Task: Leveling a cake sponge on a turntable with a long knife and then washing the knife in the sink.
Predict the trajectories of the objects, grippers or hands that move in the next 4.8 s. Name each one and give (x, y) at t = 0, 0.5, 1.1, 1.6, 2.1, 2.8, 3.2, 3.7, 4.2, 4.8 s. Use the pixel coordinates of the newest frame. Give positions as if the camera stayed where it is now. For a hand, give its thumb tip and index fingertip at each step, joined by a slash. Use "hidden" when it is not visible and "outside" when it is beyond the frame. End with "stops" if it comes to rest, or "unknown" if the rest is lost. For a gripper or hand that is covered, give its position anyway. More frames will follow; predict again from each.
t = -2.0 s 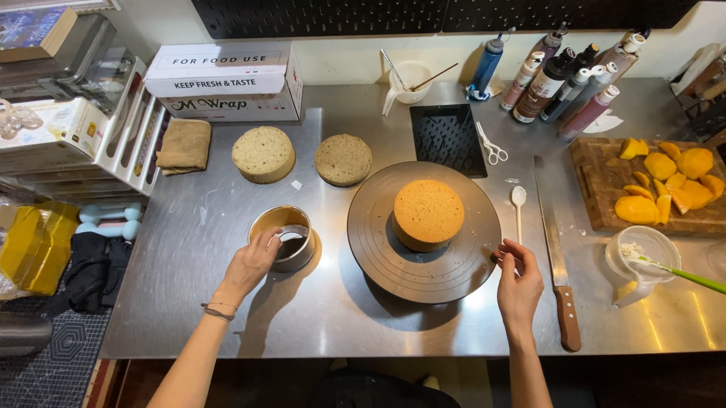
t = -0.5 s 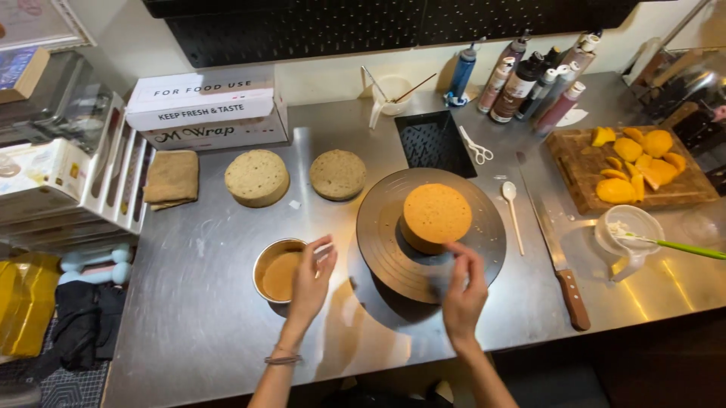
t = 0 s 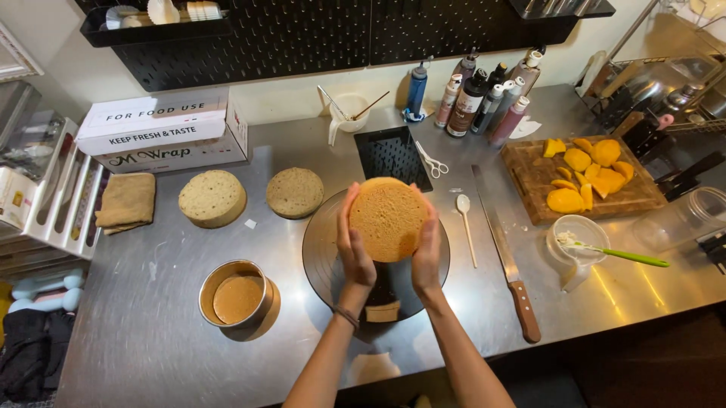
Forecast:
round golden sponge cake: (388, 219) (395, 227) (379, 240) (379, 240) (379, 240) (381, 235) (366, 228) (362, 222) (366, 227) (363, 231)
long wooden-handled cake knife: (506, 255) (506, 255) (494, 257) (417, 267) (403, 271) (398, 309) (397, 293) (384, 297) (389, 276) (384, 291)
left hand: (348, 222)/(350, 195) (371, 226)/(374, 201) (374, 240)/(382, 219) (376, 243)/(394, 226) (377, 242)/(393, 224) (376, 227)/(371, 202) (362, 219)/(349, 204) (351, 217)/(332, 208) (355, 220)/(345, 202) (345, 224)/(331, 214)
right hand: (434, 217)/(420, 193) (434, 208)/(416, 186) (501, 303)/(515, 298) (417, 327)/(398, 337) (401, 330)/(382, 344) (407, 372)/(385, 386) (409, 357)/(389, 374) (394, 361)/(375, 377) (405, 337)/(387, 355) (401, 356)/(384, 373)

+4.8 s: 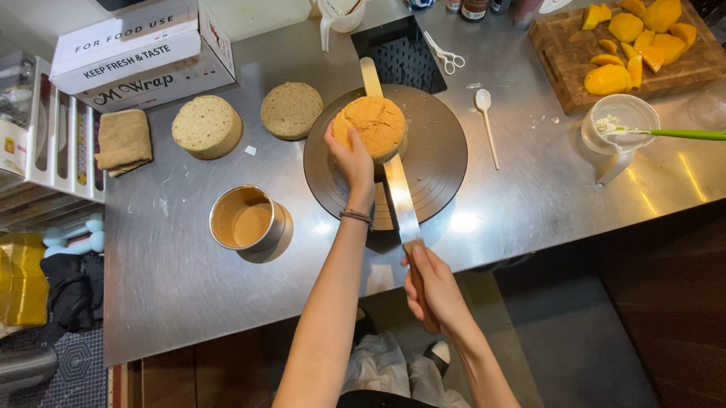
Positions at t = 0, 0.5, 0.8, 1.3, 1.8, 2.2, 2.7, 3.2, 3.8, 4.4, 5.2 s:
round golden sponge cake: (373, 130) (378, 132) (375, 132) (372, 125) (388, 123) stops
cracked golden cake top slice: hidden hidden hidden hidden hidden hidden hidden (382, 125) (192, 212) (212, 172) (212, 172)
long wooden-handled cake knife: (400, 193) (402, 198) (401, 230) (390, 210) (382, 184) (365, 160) (432, 77) (491, 90) (488, 115) (462, 165) (460, 159)
left hand: (353, 126)/(337, 118) (351, 125)/(351, 110) (346, 126)/(341, 111) (346, 129)/(341, 116) (335, 129)/(351, 118) (353, 122)/(358, 119) (348, 93)/(339, 88) (366, 107)/(347, 100) (174, 206)/(166, 207) (424, 125)/(440, 96) (439, 123)/(448, 88)
right hand: (420, 252)/(404, 269) (425, 253)/(409, 272) (424, 292)/(407, 308) (409, 261)/(392, 279) (394, 229)/(378, 245) (376, 210)/(360, 225) (449, 180)/(427, 196) (515, 154)/(496, 170) (486, 185)/(468, 192) (459, 219)/(446, 223) (456, 207)/(438, 215)

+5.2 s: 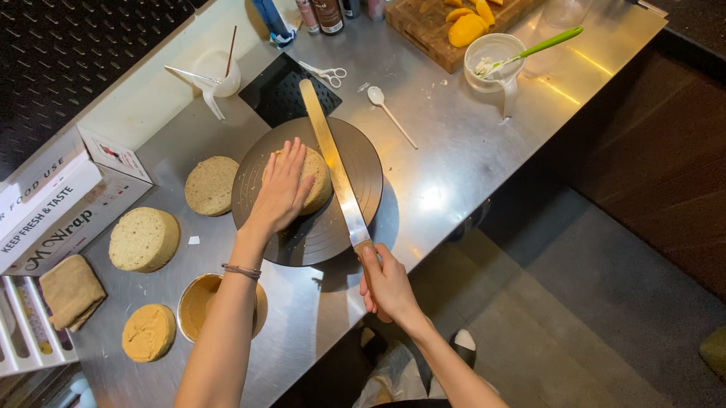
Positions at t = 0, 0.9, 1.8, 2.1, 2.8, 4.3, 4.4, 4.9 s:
round golden sponge cake: (309, 181) (302, 175) (305, 169) (304, 164) (290, 167) (283, 171) (286, 172) (282, 183)
long wooden-handled cake knife: (346, 202) (351, 239) (348, 224) (358, 238) (343, 218) (331, 264) (341, 278) (313, 241)
left hand: (311, 179)/(301, 144) (300, 157)/(273, 147) (308, 170)/(285, 148) (291, 153)/(284, 137) (291, 176)/(283, 147) (279, 178)/(266, 152) (270, 176)/(258, 153) (262, 189)/(247, 179)
right hand: (366, 248)/(359, 261) (378, 292)/(370, 304) (373, 277)/(366, 288) (389, 292)/(381, 305) (373, 264)/(367, 279) (359, 319)/(351, 327) (372, 337)/(363, 344) (338, 292)/(334, 303)

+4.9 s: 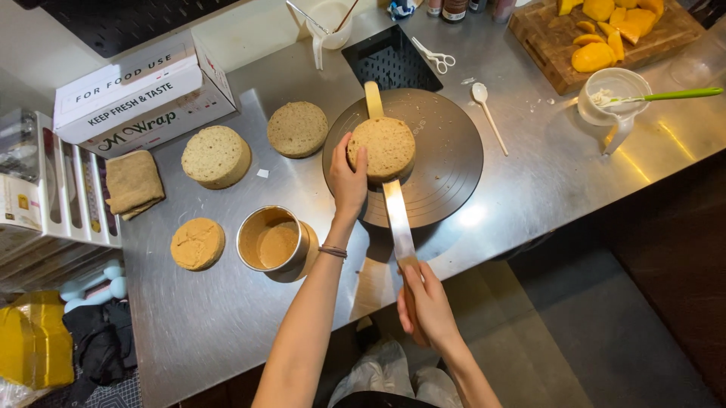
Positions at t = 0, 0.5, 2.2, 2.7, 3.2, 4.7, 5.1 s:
small round metal cake pan: (272, 239) (272, 239) (272, 239) (272, 239) (268, 268) outside (723, 54)
round golden sponge cake: (382, 148) (385, 140) (397, 194) (133, 276) (164, 274) hidden hidden
long wooden-handled cake knife: (397, 213) (383, 183) (508, 83) stops
left hand: (362, 148)/(349, 133) (349, 150)/(353, 140) (374, 185)/(356, 182) (115, 285)/(125, 274) (115, 298)/(109, 300) outside outside
right hand: (408, 268)/(398, 277) (390, 222)/(380, 230) unknown

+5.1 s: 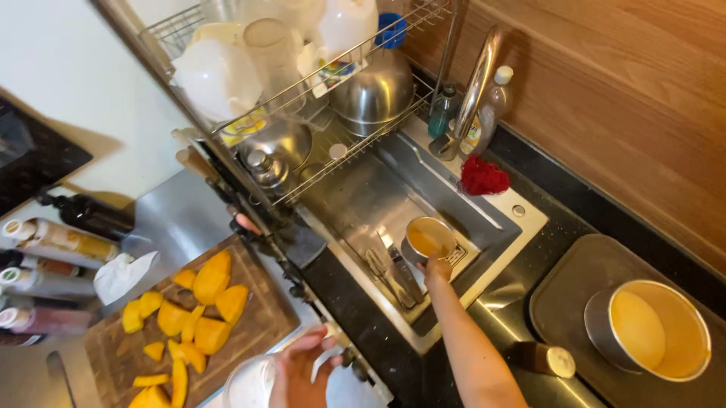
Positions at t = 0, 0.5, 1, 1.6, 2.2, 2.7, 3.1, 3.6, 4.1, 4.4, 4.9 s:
small round metal cake pan: (429, 243) (605, 304) (681, 346) (641, 293) stops
small round metal cap: (559, 362) (559, 362) (559, 362) (559, 362) (582, 341) (415, 223) (416, 237) stops
left hand: (274, 360)/(308, 342) (450, 131)/(456, 132) (455, 119)/(454, 117) (417, 213)/(419, 213) (419, 218)/(423, 217) (409, 217)/(411, 222) (410, 233)/(417, 229) (406, 223)/(411, 235) (413, 223)/(416, 228) (402, 217)/(415, 227) (413, 229)/(413, 233)
right hand: (434, 248)/(433, 254) (657, 334)/(645, 331) (702, 377)/(689, 387) (604, 333)/(609, 334) (555, 332)/(581, 327) (417, 222)/(414, 220) (423, 230)/(416, 230) (414, 232)/(410, 231) (412, 236)/(410, 228) (413, 232)/(413, 229) (421, 231)/(413, 233)

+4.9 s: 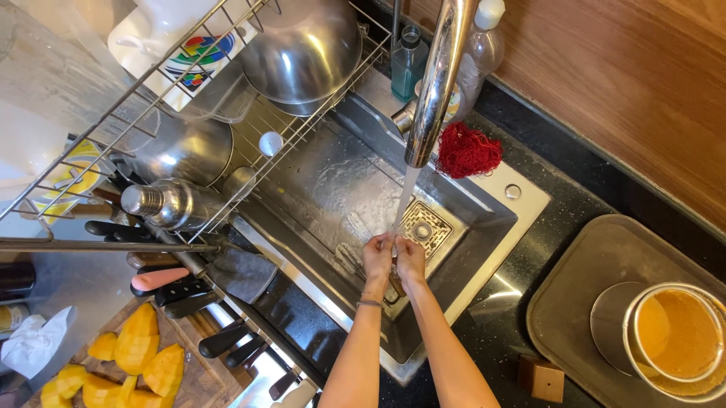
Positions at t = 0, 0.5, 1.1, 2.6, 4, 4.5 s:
small round metal cap: (395, 245) (399, 229) (400, 233) (368, 224) (249, 149) (249, 149)
small wooden-handled palette knife: (395, 282) (395, 282) (395, 282) (395, 282) (371, 214) (392, 257)
left hand: (391, 236)/(391, 238) (403, 135)/(406, 106) (396, 219)/(388, 221) (376, 219)/(369, 220) (374, 222)/(380, 227) (373, 216)/(388, 220)
right hand: (399, 237)/(391, 240) (395, 230)/(396, 224) (403, 226)/(397, 232) (378, 238)/(371, 230) (381, 233)/(378, 246) (399, 278)/(401, 279)

